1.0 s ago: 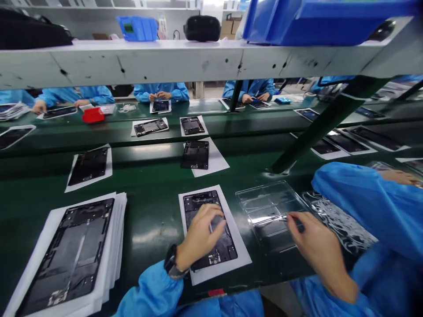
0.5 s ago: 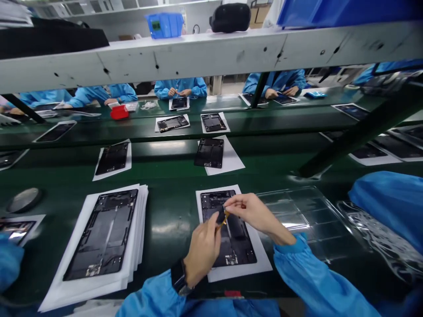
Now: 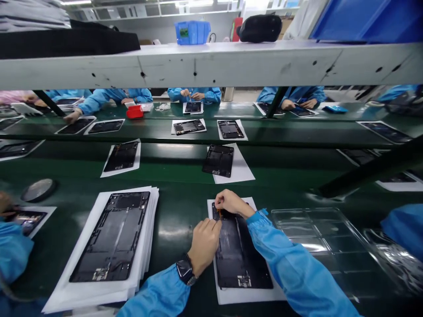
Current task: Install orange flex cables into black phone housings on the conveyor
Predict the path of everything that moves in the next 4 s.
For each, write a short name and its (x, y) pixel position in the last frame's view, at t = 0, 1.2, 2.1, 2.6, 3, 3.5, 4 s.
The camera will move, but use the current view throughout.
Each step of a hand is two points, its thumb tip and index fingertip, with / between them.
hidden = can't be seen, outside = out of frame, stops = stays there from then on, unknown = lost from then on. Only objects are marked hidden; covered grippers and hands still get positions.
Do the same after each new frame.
left hand: (218, 226)/(220, 224) (217, 229)/(223, 225) (221, 234)/(224, 231) (226, 238)/(226, 229) (219, 239)/(225, 233) (218, 242)/(225, 235) (218, 248)/(219, 219)
right hand: (219, 207)/(217, 207) (217, 210)/(222, 204) (218, 208)/(227, 203) (230, 203)/(229, 204) (239, 237)/(243, 241) (233, 237)/(231, 237) (222, 237)/(221, 238)

